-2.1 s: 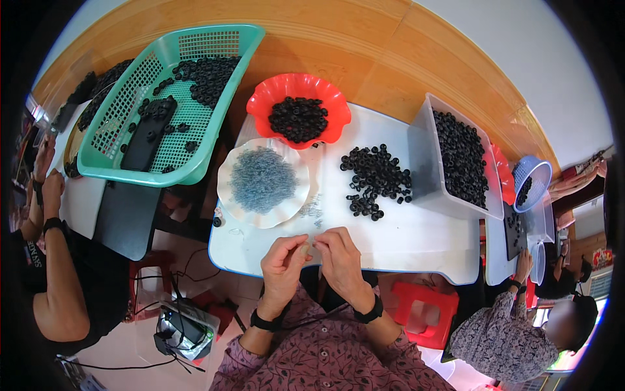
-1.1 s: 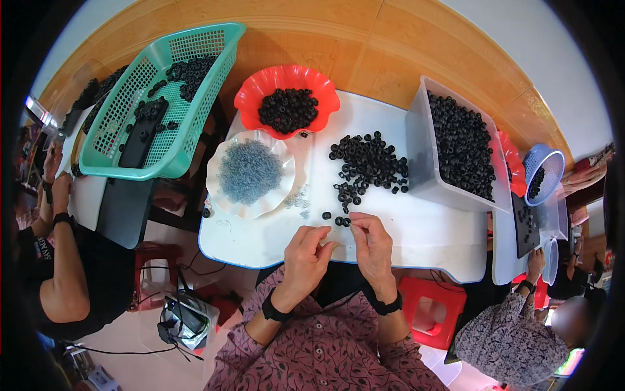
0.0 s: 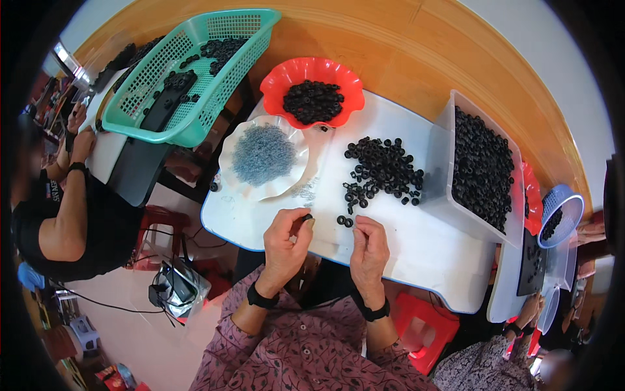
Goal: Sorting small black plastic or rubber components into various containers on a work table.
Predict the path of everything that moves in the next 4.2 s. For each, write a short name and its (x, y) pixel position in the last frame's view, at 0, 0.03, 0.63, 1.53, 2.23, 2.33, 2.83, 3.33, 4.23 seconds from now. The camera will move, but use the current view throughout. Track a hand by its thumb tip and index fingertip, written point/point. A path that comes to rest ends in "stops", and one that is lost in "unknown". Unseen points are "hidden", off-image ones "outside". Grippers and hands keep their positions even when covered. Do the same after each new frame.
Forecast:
small black round cap: (307, 217) (306, 217) (310, 235) (303, 245) (306, 249) (303, 248) (304, 247) hidden hidden
small black plastic insert: (350, 210) (350, 210) (350, 210) (350, 210) (350, 210) (350, 210) (350, 210) (350, 210) (361, 225)
left hand: (309, 225)/(307, 213) (307, 225)/(306, 213) (301, 233)/(314, 227) (297, 244)/(307, 234) (298, 247)/(311, 242) (294, 245)/(308, 240) (303, 250)/(313, 241) (299, 238)/(309, 229) (297, 235)/(307, 229)
right hand: (359, 230)/(361, 227) (359, 230)/(361, 227) (361, 229)/(362, 226) (314, 252)/(316, 248) (315, 250)/(318, 250) (314, 251)/(316, 250) (313, 251)/(315, 251) (362, 215)/(365, 215) (369, 224)/(364, 218)

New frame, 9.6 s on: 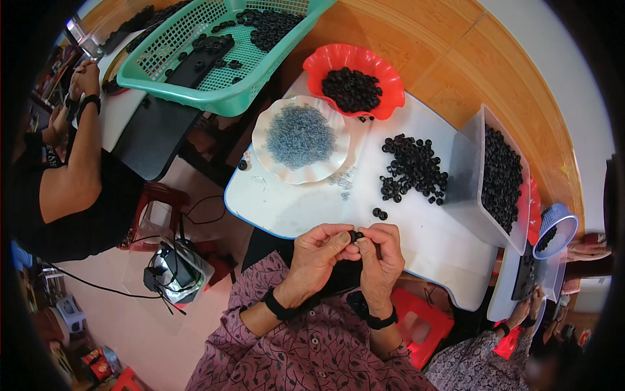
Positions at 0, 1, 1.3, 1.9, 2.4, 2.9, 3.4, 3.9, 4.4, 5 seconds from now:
small black round cap: (353, 237) (354, 241) (353, 243) (353, 243) (349, 242) (345, 240) (340, 243) (342, 245) (341, 243) (331, 232)
left hand: (342, 235)/(351, 226) (347, 247)/(354, 231) (350, 251)/(353, 232) (348, 248)/(353, 235) (349, 249)/(352, 237) (341, 242)/(350, 231) (331, 244)/(346, 233) (333, 244)/(345, 235) (333, 245)/(345, 235) (319, 226)/(333, 223)
right hand: (361, 239)/(363, 230) (361, 242)/(364, 236) (362, 244)/(364, 238) (361, 244)/(363, 240) (352, 248)/(356, 242) (365, 253)/(366, 240) (304, 261)/(351, 222) (314, 247)/(345, 224) (313, 249)/(349, 220) (336, 239)/(335, 225)

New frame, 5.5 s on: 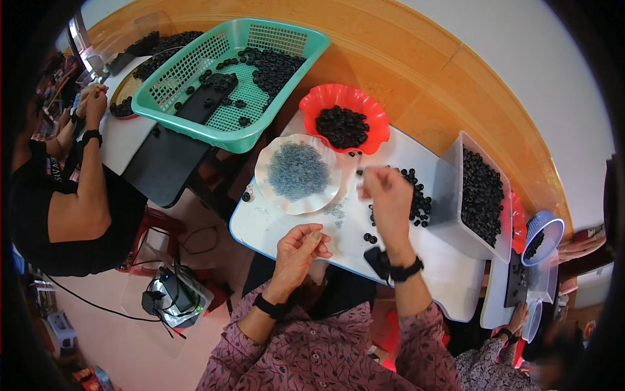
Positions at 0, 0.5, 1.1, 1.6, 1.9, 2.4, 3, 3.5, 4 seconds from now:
small black round cap: (373, 239) (373, 239) (373, 239) (376, 240) (370, 248) (334, 254) (312, 241) hidden hidden
right hand: (367, 176)/(366, 175) (398, 193)/(397, 189) (381, 230)/(379, 223) (373, 247)/(378, 239) (369, 255)/(371, 245) (340, 262)/(339, 248) (343, 231)/(344, 229) (330, 228)/(334, 222) (355, 223)/(354, 220)

